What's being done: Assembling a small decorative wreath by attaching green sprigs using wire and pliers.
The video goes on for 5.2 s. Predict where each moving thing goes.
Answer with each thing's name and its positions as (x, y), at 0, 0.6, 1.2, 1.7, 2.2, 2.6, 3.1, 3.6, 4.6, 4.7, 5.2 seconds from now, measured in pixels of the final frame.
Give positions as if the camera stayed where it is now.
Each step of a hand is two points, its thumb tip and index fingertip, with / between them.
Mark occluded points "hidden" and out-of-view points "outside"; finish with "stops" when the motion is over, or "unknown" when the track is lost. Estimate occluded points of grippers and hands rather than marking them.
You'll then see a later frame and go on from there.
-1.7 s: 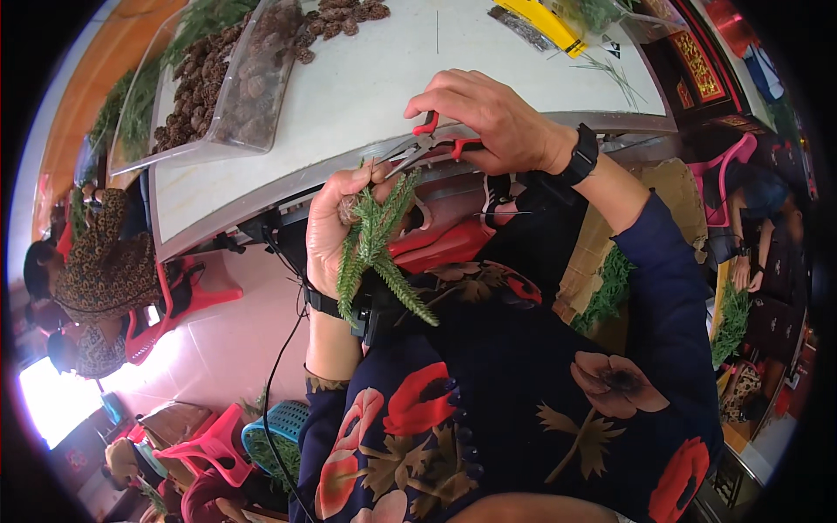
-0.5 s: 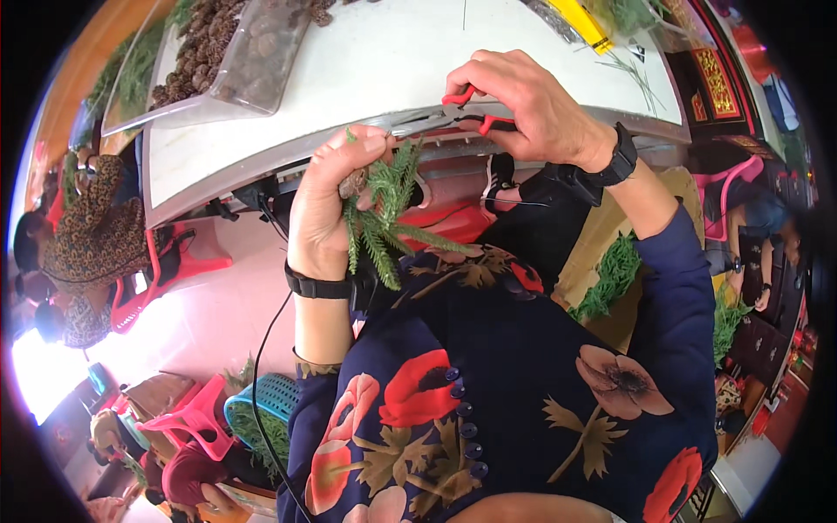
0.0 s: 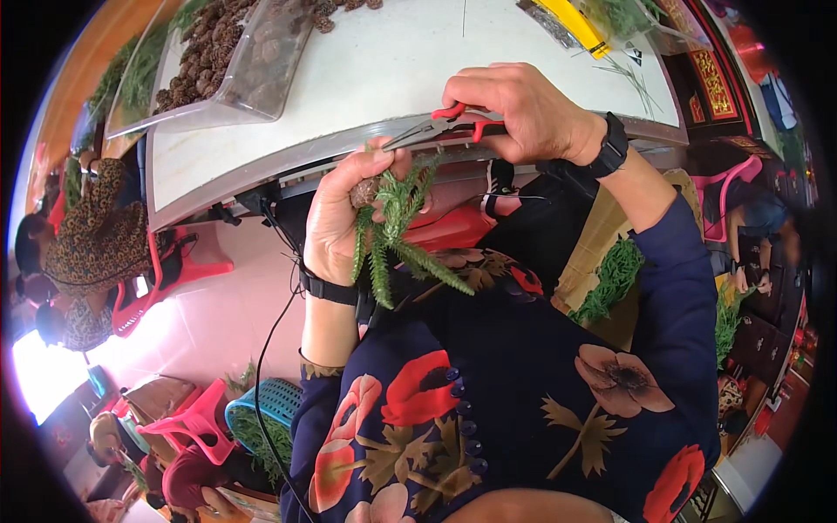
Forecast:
red-handled needle-nose pliers: (447, 126) (442, 132) (434, 132) (448, 116) (451, 121) (452, 131) (451, 136) (453, 138) (657, 11) (649, 16) (533, 69)
small green wreath with pine cone: (390, 218) (382, 174) (388, 169) (405, 175) (395, 162) (401, 167) (403, 169) (401, 167) outside outside outside
left hand: (379, 151)/(393, 146) (362, 129)/(367, 130) (374, 131)/(376, 124) (387, 137)/(405, 127) (384, 136)/(385, 118) (391, 138)/(391, 120) (388, 139)/(392, 125) (400, 144)/(398, 130) (352, 98)/(338, 108) (356, 96)/(342, 109) (360, 97)/(348, 118)
right hand: (473, 134)/(455, 109) (449, 160)/(460, 146) (446, 158)/(462, 143) (493, 99)/(496, 88) (468, 156)/(469, 137) (464, 169)/(462, 152) (468, 161)/(486, 143) (466, 168)/(482, 154) outside/(639, 4) outside/(630, 20) (536, 84)/(549, 68)

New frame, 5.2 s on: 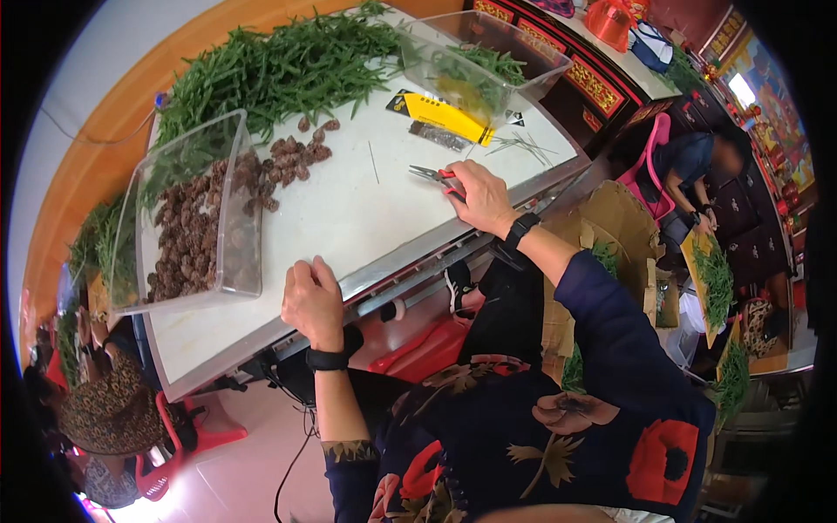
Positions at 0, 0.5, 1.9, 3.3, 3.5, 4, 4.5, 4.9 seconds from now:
red-handled needle-nose pliers: (441, 180) (433, 161) (426, 187) (434, 182) stops
green plastic pine sprig: hidden hidden hidden (347, 52) (350, 59) (359, 78) (384, 154) (340, 214)
left hand: (317, 259)/(312, 278) (311, 248)/(303, 264) (322, 247)/(309, 257) (316, 47)/(312, 41) (323, 64)/(318, 54) (313, 80)/(326, 70) (359, 168)/(352, 137) (325, 216)/(298, 192)
right hand: (447, 192)/(452, 173) (440, 177)/(446, 161) (435, 203)/(439, 178) (445, 200)/(448, 176) stops

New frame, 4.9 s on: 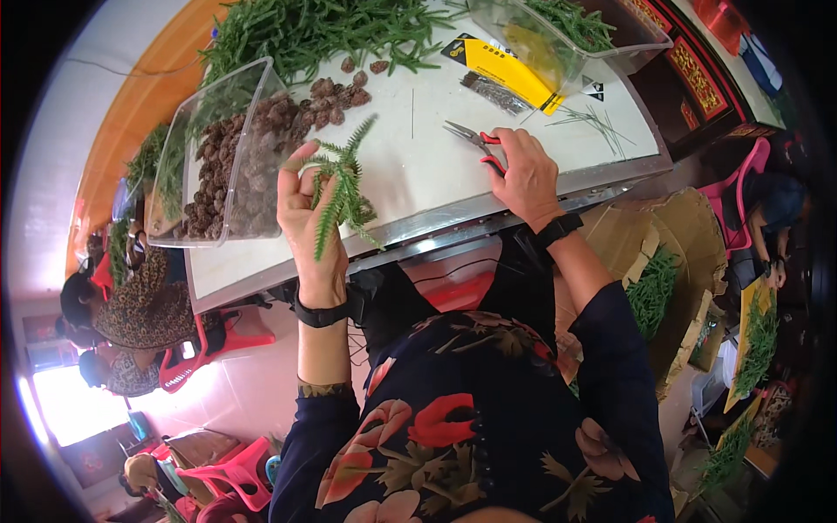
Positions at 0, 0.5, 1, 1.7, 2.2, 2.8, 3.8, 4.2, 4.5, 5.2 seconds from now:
red-handled needle-nose pliers: (479, 141) (453, 163) (451, 150) (454, 158) (439, 160) (490, 125) (493, 138) (494, 138) (509, 129) (444, 130)
green plastic pine sprig: (343, 180) (353, 212) (373, 210) (376, 202) (392, 212) (397, 186) (397, 183) (397, 183) (397, 183) hidden
green plastic pine sprig: hidden hidden hidden hidden hidden hidden (404, 44) (421, 13) (413, 84) (382, 158)
left hand: (337, 175)/(314, 148) (330, 189)/(330, 170) (340, 213)/(340, 200) (351, 211)/(348, 201) (355, 199)/(326, 173) (371, 159)/(365, 157) (390, 41)/(378, 41) (381, 31)/(374, 35) (342, 98)/(340, 106) (332, 204)/(344, 189)
right hand: (492, 161)/(496, 137) (428, 200)/(426, 198) (412, 208)/(418, 191) (423, 200)/(423, 195) (420, 207)/(420, 194) (503, 145)/(508, 121) (509, 160)/(514, 132) (510, 162)/(513, 133) (497, 145)/(506, 127) (402, 181)/(410, 157)

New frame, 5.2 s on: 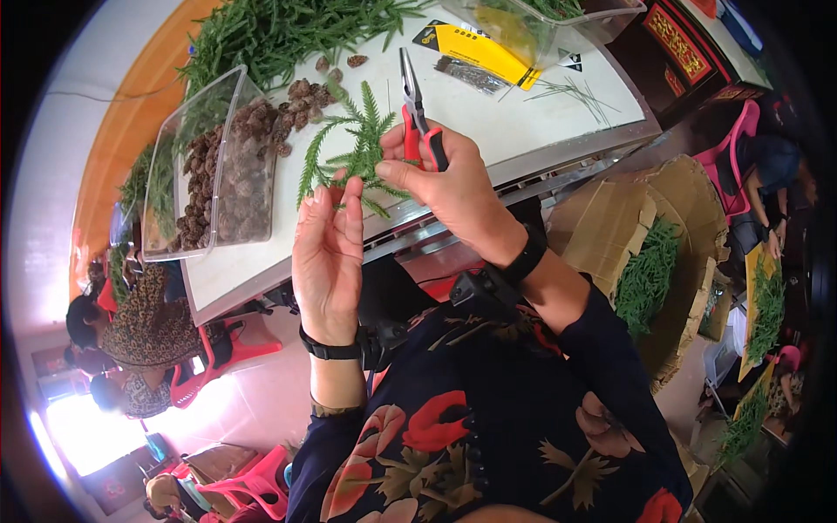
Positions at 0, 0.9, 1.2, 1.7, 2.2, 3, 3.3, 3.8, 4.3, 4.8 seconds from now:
red-handled needle-nose pliers: (416, 114) (408, 113) (434, 114) (426, 133) (476, 105) (465, 117) (466, 122) stops
green plastic pine sprig: (353, 146) (371, 190) (375, 186) (373, 180) (378, 178) (384, 172) stops
left hand: (312, 199)/(323, 184) (362, 201)/(350, 176) (362, 200)/(347, 173) (354, 201)/(344, 178) (341, 199)/(341, 187) (360, 151)/(360, 149) (362, 142)/(350, 131) (370, 28)/(372, 16) (372, 17)/(371, 6) (376, 19)/(368, 13)
right hand: (378, 169)/(385, 144) (400, 168)/(396, 153) (410, 167)/(413, 152) (403, 198)/(403, 176) (444, 148)/(445, 132) (483, 136)/(481, 109) (484, 141)/(484, 112) (488, 143)/(487, 116) stops

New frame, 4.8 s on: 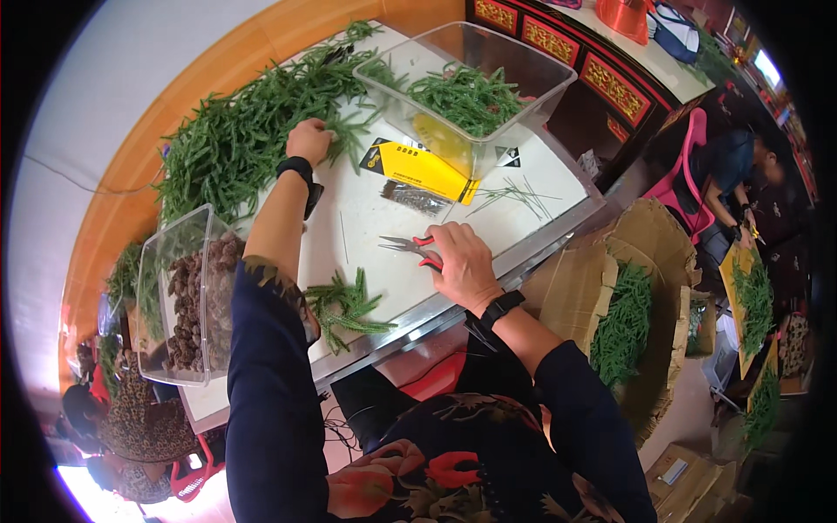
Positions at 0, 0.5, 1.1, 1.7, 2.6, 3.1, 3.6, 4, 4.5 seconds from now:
red-handled needle-nose pliers: (416, 247) (416, 248) (419, 244) (418, 234) (441, 260) (467, 260) (456, 230) (428, 236) (426, 242)
green plastic pine sprig: (345, 133) (318, 149) (319, 230) (303, 301) (356, 338) (374, 338) (308, 331) (350, 318) (343, 308)
left hand: (329, 136)/(321, 129) (303, 155)/(297, 140) (300, 226)/(289, 201) (302, 260)/(310, 246) (320, 287)/(322, 265) (338, 334)/(341, 314) (287, 282)/(296, 268) (357, 283)/(358, 274) (335, 227)/(330, 224)
right hand: (436, 258)/(435, 240) (437, 261)/(432, 237) (436, 260)/(432, 234) (412, 253)/(418, 229) (383, 289)/(401, 277) (401, 280)/(422, 269) (436, 241)/(447, 225) (450, 250)/(444, 227) (448, 253)/(445, 232)

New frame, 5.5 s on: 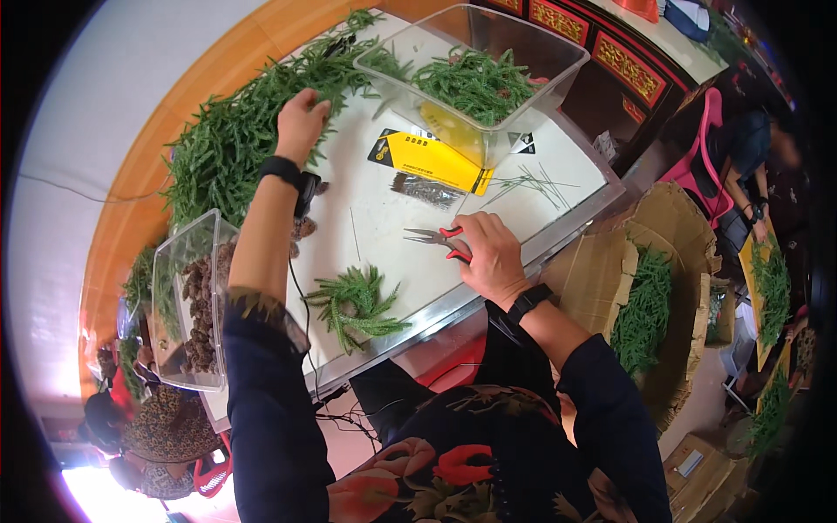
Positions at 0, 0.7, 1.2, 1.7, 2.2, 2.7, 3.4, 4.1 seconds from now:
red-handled needle-nose pliers: hidden (445, 231) (444, 230) (373, 217) (371, 245) (400, 238) (445, 223) (451, 226)
green plastic pine sprig: (327, 105) (315, 193) (307, 250) (316, 312) (345, 341) (356, 341) (371, 303) (357, 302)
left hand: (327, 105)/(323, 103) (283, 210)/(299, 193) (279, 269)/(294, 243) (295, 325)/(300, 294) (335, 324)/(327, 298) (339, 314)/(342, 303) (368, 269)/(367, 260) (349, 248)/(339, 228)

